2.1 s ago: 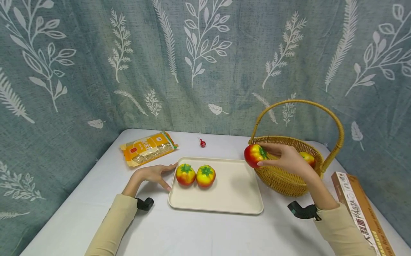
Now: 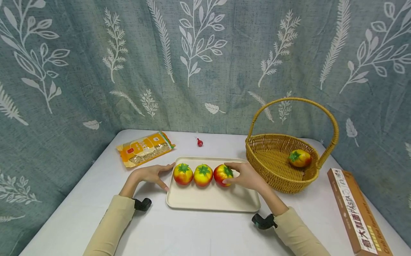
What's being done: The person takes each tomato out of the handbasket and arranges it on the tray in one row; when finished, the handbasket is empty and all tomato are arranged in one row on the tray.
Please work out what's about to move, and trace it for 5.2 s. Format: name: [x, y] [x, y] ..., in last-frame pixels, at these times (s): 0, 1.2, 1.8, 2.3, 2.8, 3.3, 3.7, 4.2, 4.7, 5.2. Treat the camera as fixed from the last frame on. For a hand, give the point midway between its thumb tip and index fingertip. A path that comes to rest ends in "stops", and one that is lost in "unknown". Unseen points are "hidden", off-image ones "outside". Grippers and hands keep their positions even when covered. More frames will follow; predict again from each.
right hand: [228, 171] [229, 171] [233, 165] [241, 158] [256, 151] [268, 146] [277, 141] [284, 142] [284, 143] [286, 147]

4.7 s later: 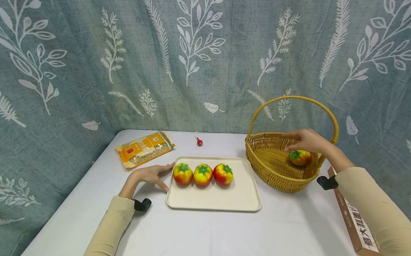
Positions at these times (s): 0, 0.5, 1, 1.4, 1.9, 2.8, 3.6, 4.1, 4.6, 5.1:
red and yellow tomato: [300, 157] [300, 157] [300, 157] [300, 156] [299, 156] [293, 152] [289, 147] [285, 145] [283, 146] [279, 148]
right hand: [284, 142] [285, 146] [290, 150] [294, 152] [297, 152] [293, 148] [291, 142] [289, 140] [288, 142] [286, 144]

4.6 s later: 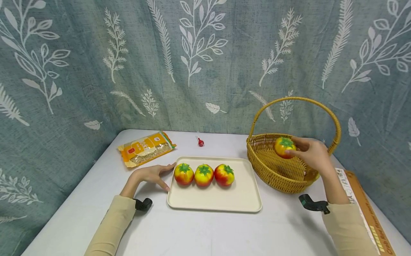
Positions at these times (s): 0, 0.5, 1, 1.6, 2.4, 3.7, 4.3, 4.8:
red and yellow tomato: [285, 147] [282, 149] [273, 150] [256, 157] [245, 168] [245, 175] stops
right hand: [290, 143] [288, 145] [280, 145] [263, 152] [252, 163] [250, 169] stops

